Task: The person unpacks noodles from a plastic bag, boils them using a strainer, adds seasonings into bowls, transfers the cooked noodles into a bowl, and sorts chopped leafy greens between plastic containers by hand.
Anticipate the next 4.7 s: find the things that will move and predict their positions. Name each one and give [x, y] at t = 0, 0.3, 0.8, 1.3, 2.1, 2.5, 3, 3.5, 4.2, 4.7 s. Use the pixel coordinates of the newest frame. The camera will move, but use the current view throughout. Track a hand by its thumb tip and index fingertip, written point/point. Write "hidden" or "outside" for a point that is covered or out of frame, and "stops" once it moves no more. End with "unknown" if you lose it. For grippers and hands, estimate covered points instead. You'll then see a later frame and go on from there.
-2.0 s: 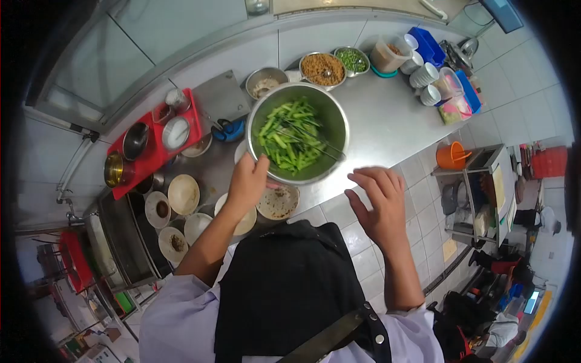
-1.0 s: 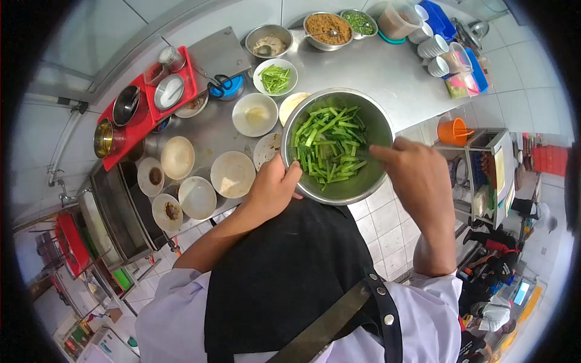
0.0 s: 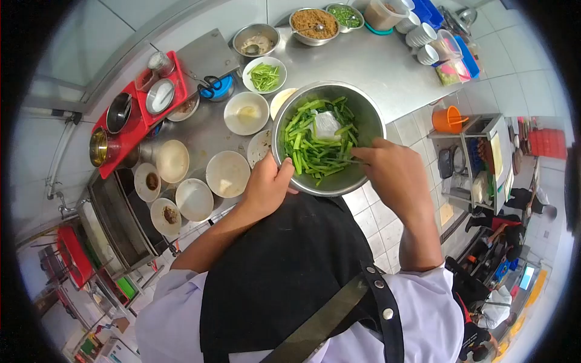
steel bowl of green vegetable stems: [329, 139] [326, 138] [252, 65] [205, 42] outside hidden hidden hidden hidden hidden
metal tongs: [350, 160] [362, 124] [272, 73] [220, 37] hidden hidden hidden hidden hidden hidden
noodle strainer with wooden handle: hidden hidden hidden hidden hidden [122, 338] [122, 338] [125, 348] outside [161, 362]
pink basket of chopped stems nested in a green tub: hidden hidden hidden hidden [132, 296] [132, 296] [132, 296] [132, 296] [132, 296] [153, 315]
left hand: [290, 161]/[293, 151] [288, 159]/[291, 152] [234, 94]/[243, 96] [208, 55]/[218, 55] outside outside outside outside outside [153, 362]/outside
right hand: [373, 160]/[361, 151] [386, 138]/[382, 123] [328, 136]/[332, 99] [361, 194]/[374, 166] [228, 324]/[222, 322] outside [143, 353]/[137, 350] [117, 354]/[117, 350] [150, 350]/[147, 345] [154, 323]/[153, 319]

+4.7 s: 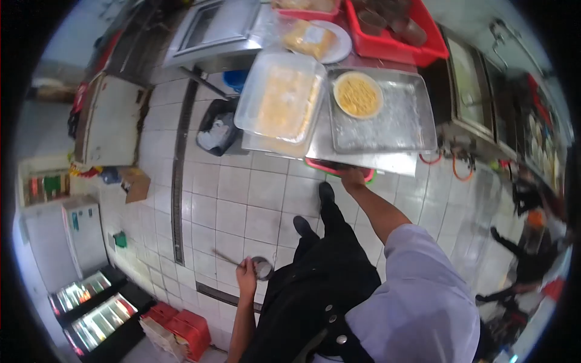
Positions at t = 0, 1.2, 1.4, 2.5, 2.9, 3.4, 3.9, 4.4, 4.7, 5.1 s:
noodle strainer with wooden handle: [259, 268] [303, 238] [300, 239] [297, 241] [285, 238] [297, 236] [288, 237] [278, 257] [293, 262] [308, 268]
pink basket of chopped stems nested in a green tub: [338, 168] [337, 191] [329, 192] [330, 193] [330, 193] [332, 197] [320, 201] [314, 237] [319, 242] [326, 235]
left hand: [248, 258]/[255, 266] [301, 216]/[299, 223] [298, 213]/[296, 221] [295, 216]/[292, 224] [298, 221]/[293, 226] [300, 227]/[297, 232] [289, 232]/[286, 240] [281, 250]/[279, 257] [296, 257]/[294, 264] [312, 269]/[309, 273]
right hand: [345, 177]/[342, 172] [339, 182]/[338, 176] [331, 182]/[328, 170] [345, 172]/[346, 159] [342, 181]/[345, 171] [321, 145]/[329, 134] [300, 149]/[307, 142] [342, 178]/[347, 172] stops

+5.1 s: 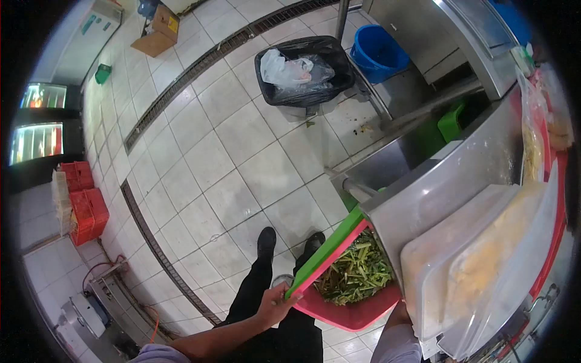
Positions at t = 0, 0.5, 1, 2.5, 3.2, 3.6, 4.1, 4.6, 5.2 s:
noodle strainer with wooden handle: [283, 284] [279, 286] [282, 282] [278, 285] [262, 297] [262, 282] [326, 171] [337, 85] hidden
pink basket of chopped stems nested in a green tub: [350, 272] [347, 264] [349, 263] [349, 267] [355, 286] [360, 285] [372, 283] [366, 274] [373, 291]
green tub of chopped leafy greens: [457, 123] [457, 123] [438, 157] [418, 148] hidden hidden hidden hidden hidden
left hand: [299, 297]/[290, 299] [301, 301]/[291, 298] [301, 301]/[289, 296] [297, 300]/[288, 295] [294, 306]/[288, 303] [313, 283]/[304, 277] [356, 147]/[348, 161] [312, 26]/[317, 52] unknown
right hand: [430, 236]/[432, 233] [429, 226]/[433, 226] [423, 191]/[426, 195] [382, 251]/[402, 239] [323, 315]/[325, 303] [325, 315]/[325, 305] [330, 315]/[329, 306] [320, 310]/[322, 302] [285, 321]/[297, 312]

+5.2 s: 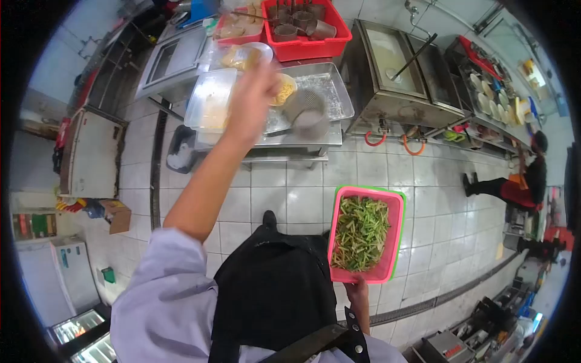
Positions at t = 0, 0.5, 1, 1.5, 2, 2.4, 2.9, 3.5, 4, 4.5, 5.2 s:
noodle strainer with wooden handle: [304, 111] [328, 88] [305, 79] stops
pink basket of chopped stems nested in a green tub: [366, 234] [346, 238] [303, 215] [274, 202] [271, 197] [265, 189] [284, 192] [260, 134] stops
green tub of chopped leafy greens: hidden hidden hidden [228, 115] [221, 127] [209, 133] [177, 163] [174, 175] [165, 178] [148, 195] [134, 209]
left hand: [266, 64]/[270, 74] [336, 52]/[328, 52] [151, 135]/[152, 133] [228, 124]/[217, 120] [206, 140]/[208, 138] [191, 155]/[192, 152] [162, 194]/[163, 191] [157, 210]/[157, 206] [157, 212]/[157, 208] [143, 222]/[144, 217] [133, 231]/[134, 225]
right hand: [350, 280]/[351, 273] [332, 280]/[332, 274] [312, 257]/[310, 253] [277, 245]/[281, 238] [276, 224]/[279, 221] [272, 208]/[274, 205] [287, 191]/[288, 191] [248, 151]/[251, 158] [199, 156]/[200, 147] [134, 187]/[125, 176] [128, 212]/[118, 205]

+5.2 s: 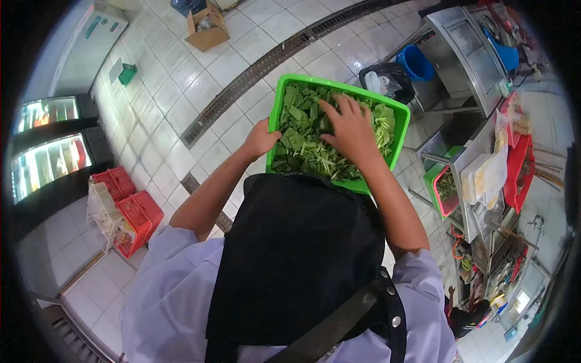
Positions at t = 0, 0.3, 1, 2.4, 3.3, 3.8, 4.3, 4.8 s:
green tub of chopped leafy greens: [336, 134] [340, 136] [344, 130] [359, 155] [394, 169] [402, 184] [408, 209] [406, 218]
left hand: [279, 135]/[283, 125] [280, 134]/[285, 124] [287, 125]/[293, 115] [310, 140]/[315, 132] [357, 151]/[362, 143] [374, 168]/[377, 161] [388, 179]/[392, 175] [400, 192]/[403, 190]
right hand: [327, 131]/[323, 100] [298, 128]/[293, 112] [309, 116]/[316, 83] [326, 126]/[325, 119] [401, 172]/[401, 161] [413, 204]/[429, 190] [419, 230]/[431, 231] [402, 248]/[405, 248]

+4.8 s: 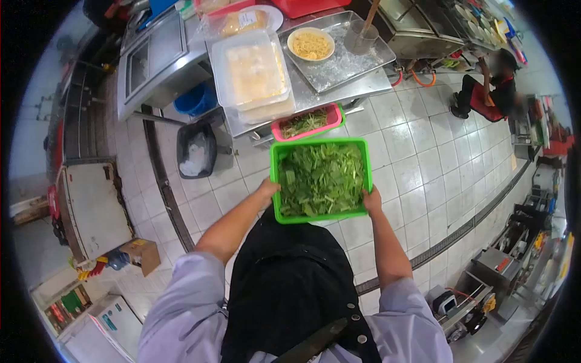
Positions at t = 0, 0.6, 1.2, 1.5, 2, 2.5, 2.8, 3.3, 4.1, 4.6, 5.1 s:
pink basket of chopped stems nested in a green tub: [307, 123] hidden hidden hidden [353, 87] [350, 80] [350, 83] [333, 77] hidden hidden hidden
green tub of chopped leafy greens: [320, 180] [316, 146] [321, 138] [332, 134] [375, 134] [374, 134] [369, 130] [365, 128] [357, 120] [359, 117] [369, 118]
left hand: [280, 188]/[283, 178] [277, 152]/[275, 148] [278, 132]/[276, 127] [296, 123]/[291, 118] [343, 82]/[334, 71] [340, 83]/[331, 80] [334, 89]/[328, 82] [316, 79]/[304, 67] [348, 118]/[347, 98] [334, 102]/[321, 94] [283, 108]/[276, 96]
right hand: [363, 189]/[368, 183] [358, 141]/[362, 137] [355, 128]/[361, 119] [360, 143]/[362, 136] [370, 151]/[371, 148] [369, 153]/[369, 148] [369, 152]/[370, 147] [373, 140]/[377, 132] [370, 112]/[373, 107] [373, 115]/[376, 111] [368, 137]/[378, 128]

